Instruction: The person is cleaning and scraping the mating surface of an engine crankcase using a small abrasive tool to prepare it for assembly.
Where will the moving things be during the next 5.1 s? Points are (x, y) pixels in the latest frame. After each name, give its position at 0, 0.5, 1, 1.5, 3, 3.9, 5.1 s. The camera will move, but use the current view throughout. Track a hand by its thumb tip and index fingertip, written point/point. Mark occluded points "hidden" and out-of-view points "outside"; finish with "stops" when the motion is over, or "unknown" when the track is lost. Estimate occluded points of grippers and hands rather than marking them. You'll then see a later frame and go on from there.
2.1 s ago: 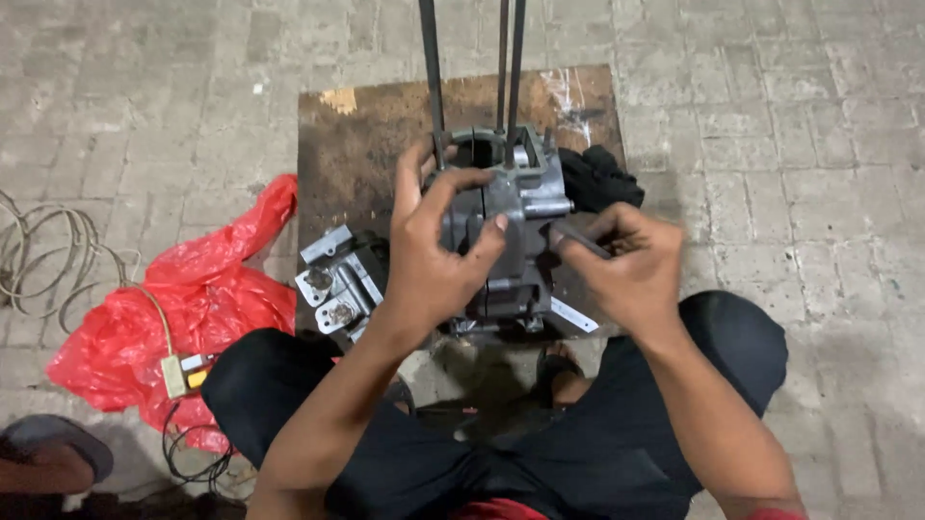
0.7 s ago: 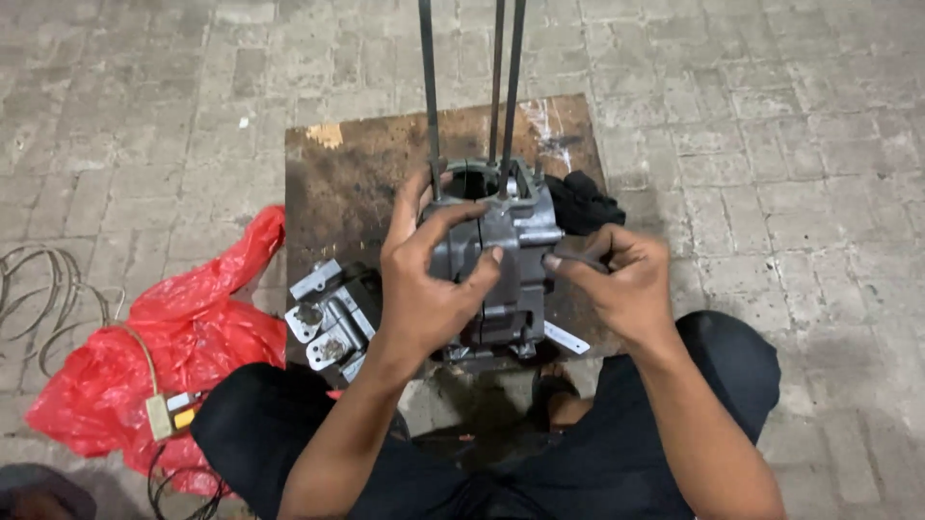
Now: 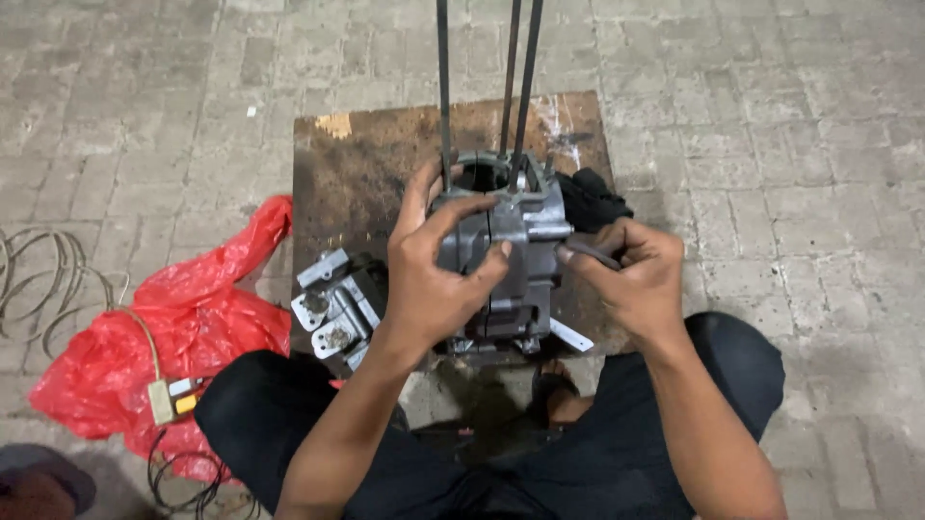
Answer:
small dark abrasive stick: (593, 254) (588, 257) (581, 263) (573, 263) (576, 262) (577, 268) (576, 283)
right hand: (567, 256)/(597, 271) (566, 261)/(593, 274) (556, 267)/(585, 281) (548, 269)/(575, 278) (546, 247)/(564, 267) (551, 267)/(568, 281) (553, 274)/(606, 288)

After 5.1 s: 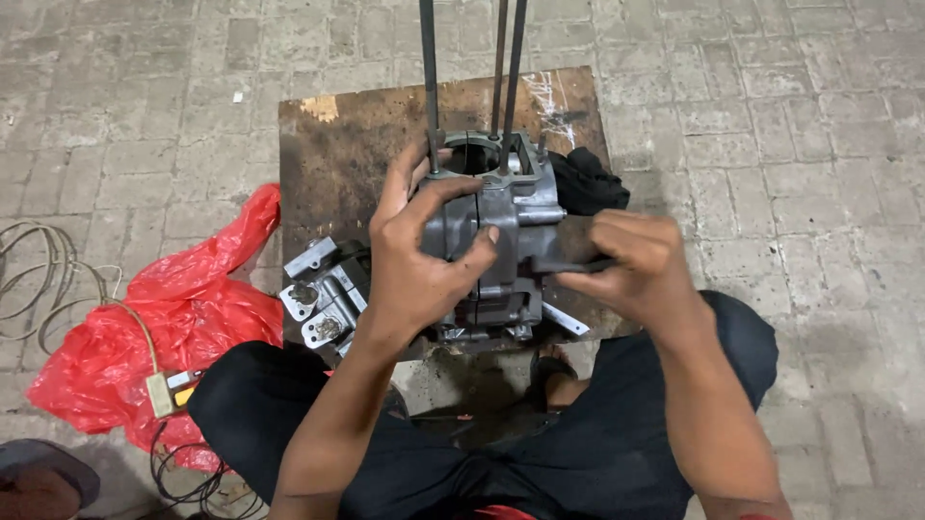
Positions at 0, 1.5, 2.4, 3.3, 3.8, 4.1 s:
small dark abrasive stick: (569, 266) (569, 266) (558, 245) (519, 267) (565, 246) (583, 248)
left hand: (496, 231)/(482, 185) (490, 232)/(478, 186) (492, 229)/(481, 187) (473, 226)/(464, 181) (468, 231)/(466, 185) (486, 235)/(481, 186)
right hand: (546, 257)/(600, 270) (544, 265)/(600, 277) (538, 242)/(560, 219) (516, 271)/(537, 212) (543, 234)/(548, 244) (562, 236)/(574, 232)

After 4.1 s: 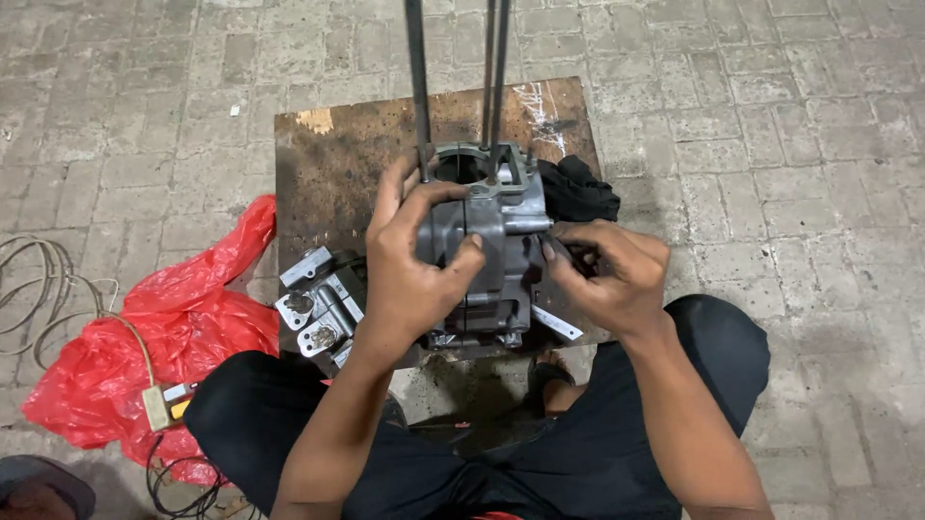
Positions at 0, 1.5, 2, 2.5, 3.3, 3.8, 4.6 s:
small dark abrasive stick: (568, 253) (599, 212) (574, 231) (546, 239) (554, 259) (550, 270) (566, 257)
left hand: (472, 242)/(465, 194) (469, 248)/(466, 194) (474, 225)/(459, 177) (484, 234)/(471, 183) (493, 244)/(483, 194) (489, 246)/(479, 197) (484, 243)/(476, 195)
right hand: (548, 241)/(559, 237) (607, 211)/(623, 221) (554, 225)/(557, 236) (531, 239)/(548, 244) (525, 266)/(535, 259) (513, 285)/(530, 262) (539, 254)/(542, 262)

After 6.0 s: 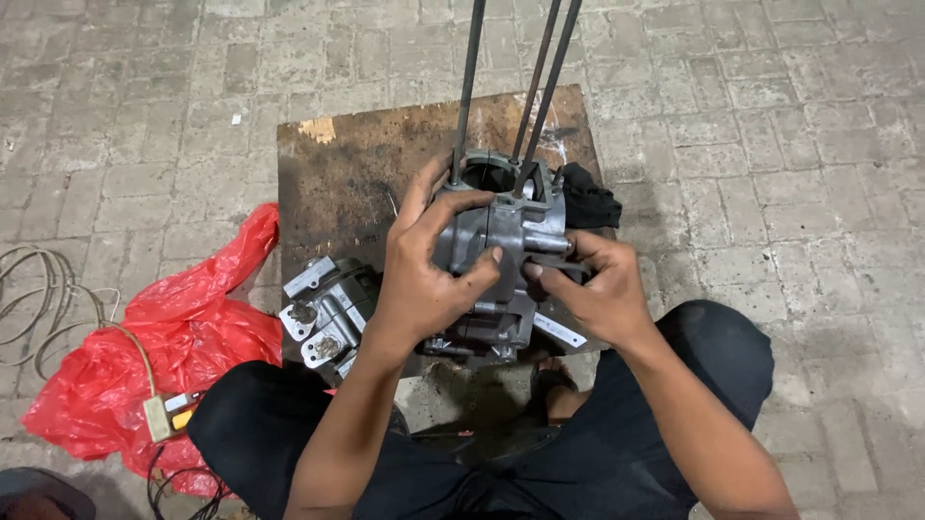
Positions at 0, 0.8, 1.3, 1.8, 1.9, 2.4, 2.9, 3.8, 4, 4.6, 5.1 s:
small dark abrasive stick: (559, 264) (606, 249) (600, 254) (592, 265) (594, 261) (595, 259) (561, 235) (554, 238) (554, 230) (555, 205) (559, 264)
left hand: (497, 253)/(493, 198) (497, 255)/(489, 206) (500, 250)/(495, 203) (495, 246)/(490, 202) (497, 249)/(492, 202) (500, 251)/(490, 205) (503, 255)/(490, 205) (502, 252)/(487, 206) (505, 252)/(490, 206) (512, 255)/(486, 196) (498, 254)/(463, 197)
right hand: (526, 270)/(538, 271) (585, 242)/(584, 250) (585, 240)/(586, 253) (588, 249)/(589, 262) (589, 245)/(587, 261) (582, 242)/(581, 259) (535, 233)/(547, 226) (539, 236)/(560, 199) (539, 221)/(560, 198) (534, 219)/(561, 204) (534, 257)/(559, 216)

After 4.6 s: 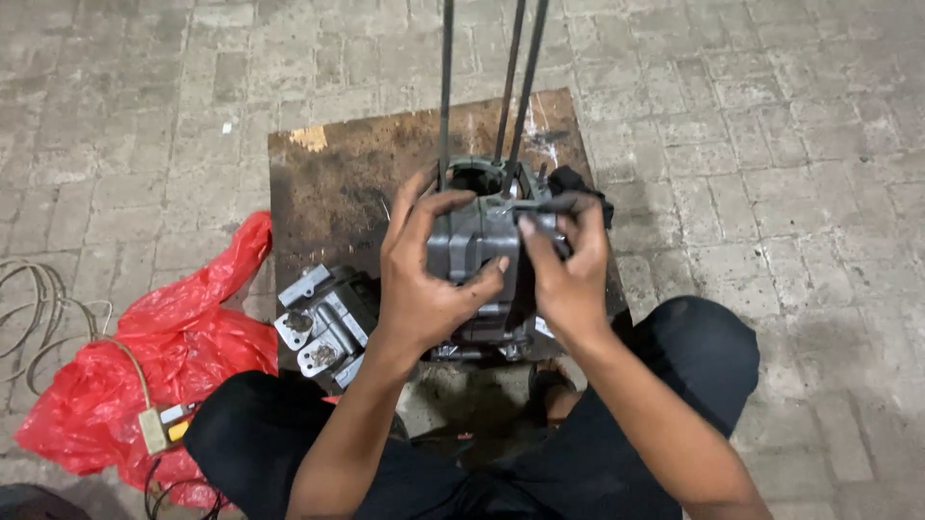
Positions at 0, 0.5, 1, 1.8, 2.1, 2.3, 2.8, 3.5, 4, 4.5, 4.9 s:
grey engine crankcase with long studs: (491, 259) (484, 261) (480, 259) (477, 254) (474, 257) (468, 258) (470, 254) (471, 256) (473, 252) (470, 253) (467, 244)
small dark abrasive stick: (543, 207) (549, 264) (590, 250) (541, 263) (570, 244) (547, 221) (527, 204) (576, 179) (539, 253) (541, 243) (559, 219)
left hand: (502, 257)/(474, 200) (489, 256)/(452, 201) (482, 264)/(448, 213) (475, 264)/(438, 217) (475, 261)/(440, 217) (467, 264)/(432, 216) (474, 269)/(438, 220) (467, 266)/(428, 211) (475, 266)/(434, 216) (465, 255)/(419, 208) (469, 241)/(420, 200)
right hand: (523, 221)/(550, 205) (525, 258)/(548, 217) (570, 240)/(568, 242) (513, 259)/(533, 213) (543, 242)/(552, 230) (523, 222)/(531, 214) (515, 223)/(523, 188) (548, 186)/(558, 181) (513, 246)/(541, 238) (520, 233)/(528, 206) (535, 215)/(538, 215)

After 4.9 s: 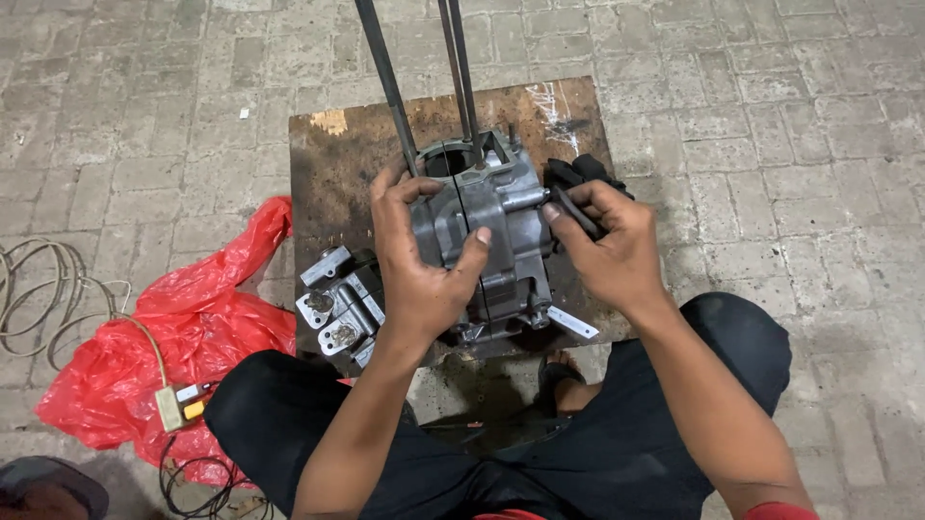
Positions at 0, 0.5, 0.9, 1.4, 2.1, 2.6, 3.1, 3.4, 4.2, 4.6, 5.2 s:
grey engine crankcase with long studs: (483, 235) (494, 241) (493, 226) (491, 210) (490, 217) (495, 217) (498, 214) (494, 216) (500, 226) stops
small dark abrasive stick: (577, 214) (581, 190) (585, 194) (587, 202) (575, 217) (571, 215) (580, 216) (574, 234) (578, 233) stops
left hand: (486, 232)/(438, 189) (502, 251)/(442, 203) (504, 253)/(449, 223) (527, 274)/(406, 189) (515, 237)/(456, 166) (535, 186)/(384, 45) (552, 228)/(405, 80) (555, 231)/(407, 91) (555, 250)/(419, 99) stops
right hand: (552, 209)/(555, 208) (562, 176)/(585, 164) (575, 183)/(568, 192) (569, 190)/(568, 193) (557, 228)/(559, 202) (557, 225)/(557, 206) (547, 222)/(554, 210) (555, 251)/(559, 204) (559, 253)/(576, 182) (568, 256)/(559, 222) (572, 255)/(564, 211)

